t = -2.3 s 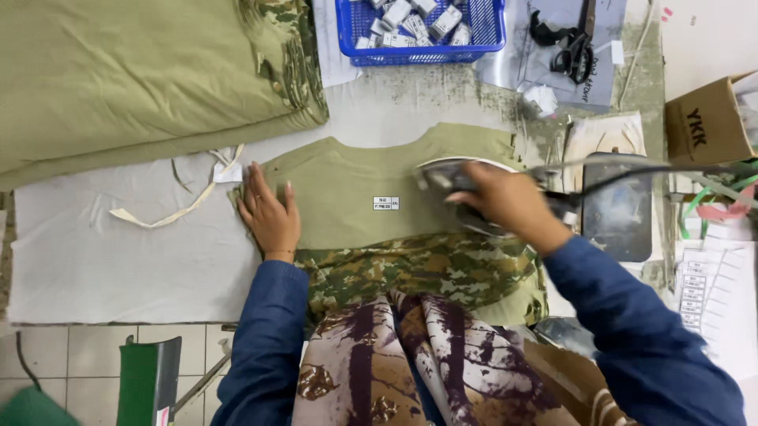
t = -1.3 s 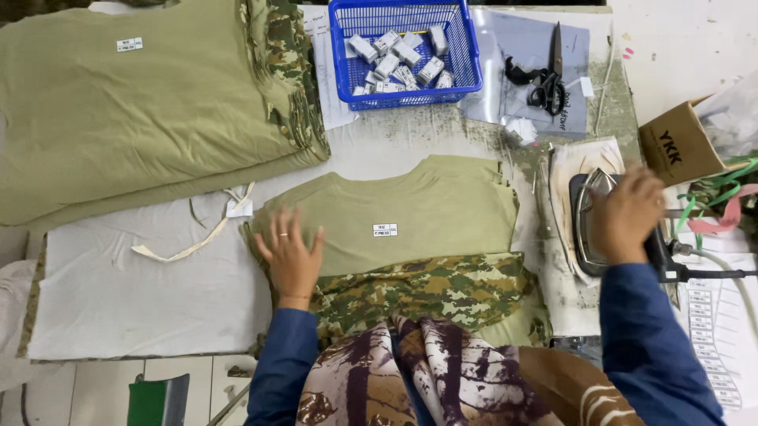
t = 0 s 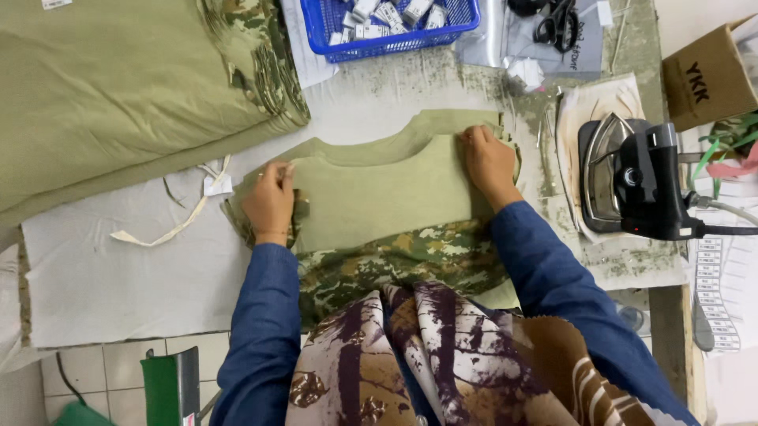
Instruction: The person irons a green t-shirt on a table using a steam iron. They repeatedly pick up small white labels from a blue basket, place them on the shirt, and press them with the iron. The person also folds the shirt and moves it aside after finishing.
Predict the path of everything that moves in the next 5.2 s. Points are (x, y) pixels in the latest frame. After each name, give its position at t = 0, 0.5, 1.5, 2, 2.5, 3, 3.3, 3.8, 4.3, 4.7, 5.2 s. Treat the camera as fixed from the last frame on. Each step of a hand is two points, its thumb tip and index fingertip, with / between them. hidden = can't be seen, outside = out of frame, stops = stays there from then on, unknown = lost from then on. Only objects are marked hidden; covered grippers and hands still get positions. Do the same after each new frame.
black steam iron: (640, 180) (640, 180) (640, 180) (640, 180) (640, 180) (640, 180) (640, 180) (640, 180) (633, 174) (403, 190) (533, 169)
small white label: hidden hidden (539, 78) (546, 75) (385, 201) (383, 195) (380, 195) stops
left hand: (291, 168)/(284, 171) (317, 190)/(297, 169) (351, 203)/(338, 173) (352, 201)/(341, 177) (387, 198)/(372, 185) (357, 203)/(324, 176) (367, 202)/(322, 168) (369, 202)/(323, 170) (299, 187)/(273, 167) (280, 191)/(246, 174) (276, 188)/(246, 171)
right hand: (466, 136)/(469, 136) (492, 141)/(525, 105) (545, 69)/(554, 66) (565, 72)/(565, 48) (391, 199)/(391, 187) (393, 194)/(403, 183) (394, 199)/(416, 190) (392, 199)/(414, 190) (651, 122)/(672, 129) (363, 216)/(368, 178) (509, 134)/(537, 125)

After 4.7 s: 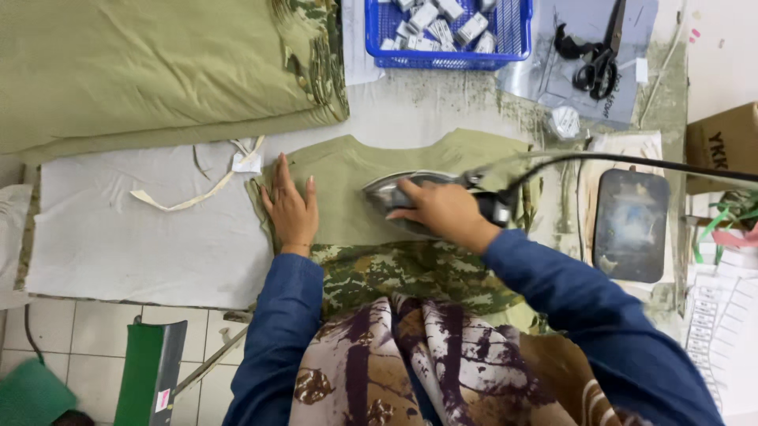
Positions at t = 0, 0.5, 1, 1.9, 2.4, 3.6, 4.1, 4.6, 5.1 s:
black steam iron: (432, 201) (557, 204) (649, 226) stops
green and camouflage shirt panel: (409, 270) (409, 270) (409, 270) (404, 273) (407, 282) (412, 185) (406, 192) stops
left hand: (311, 180)/(282, 158) (307, 177)/(282, 155) (350, 213)/(338, 190) (399, 280)/(393, 277) (356, 289)/(365, 274) (431, 198)/(436, 180) (449, 207)/(454, 174) (375, 195)/(368, 164) (418, 207)/(416, 189)
right hand: (391, 219)/(402, 183) (542, 166)/(568, 163) (626, 192)/(684, 171) (415, 283)/(422, 279) (455, 280)/(461, 275) (484, 166)/(499, 166) (462, 198)/(469, 167) (556, 125)/(565, 120) (444, 188)/(454, 176)

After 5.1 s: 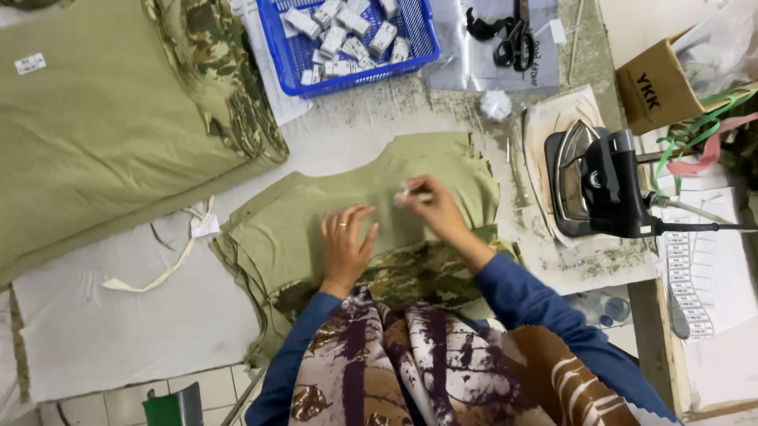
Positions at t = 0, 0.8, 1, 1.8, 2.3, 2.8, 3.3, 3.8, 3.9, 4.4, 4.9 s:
black steam iron: (604, 183) (604, 183) (604, 183) (603, 181) (402, 214) (531, 188) (613, 189) stops
green and camouflage shirt panel: (403, 275) (403, 275) (403, 275) (403, 275) (403, 275) (403, 275) (403, 275) (391, 260) (387, 261) (382, 229) (377, 232)
small white label: (415, 195) (376, 216) (372, 215) (367, 216) (367, 216) (367, 216) (367, 216) (367, 216) (367, 216) hidden hidden
left hand: (378, 225)/(373, 207) (362, 224)/(328, 200) (362, 223)/(321, 197) (296, 221)/(269, 201) (275, 225)/(256, 208) (349, 276)/(343, 260) (370, 286)/(372, 263) (359, 287)/(361, 274) (328, 292)/(327, 279) (288, 205)/(283, 200) (365, 237)/(362, 204)
right hand: (398, 200)/(406, 185) (390, 217)/(409, 202) (385, 215)/(405, 202) (613, 137)/(648, 145) (371, 239)/(377, 204) (503, 156)/(531, 148) (510, 190)/(522, 171) (426, 280)/(420, 265) (460, 255)/(453, 240) (450, 165)/(453, 159) (401, 233)/(394, 201)

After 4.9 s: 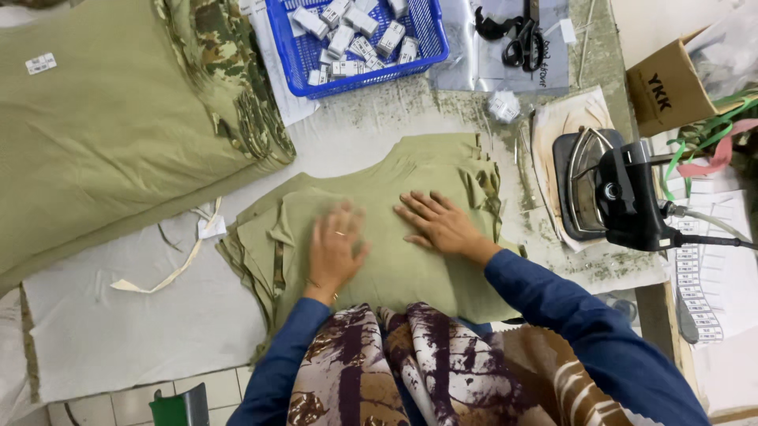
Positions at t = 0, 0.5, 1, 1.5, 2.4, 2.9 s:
black steam iron: (619, 192) (619, 192) (619, 192) (619, 192) (619, 192) (595, 187)
left hand: (368, 243)/(365, 210) (318, 213)/(291, 194) (373, 233)/(356, 224) (356, 231)/(313, 202) (355, 227)/(325, 200) (297, 239)/(273, 218)
right hand: (404, 239)/(398, 207) (510, 101)/(513, 98) (382, 226)/(384, 213) (380, 223)/(398, 214) (384, 228)/(403, 217) (593, 145)/(620, 147)

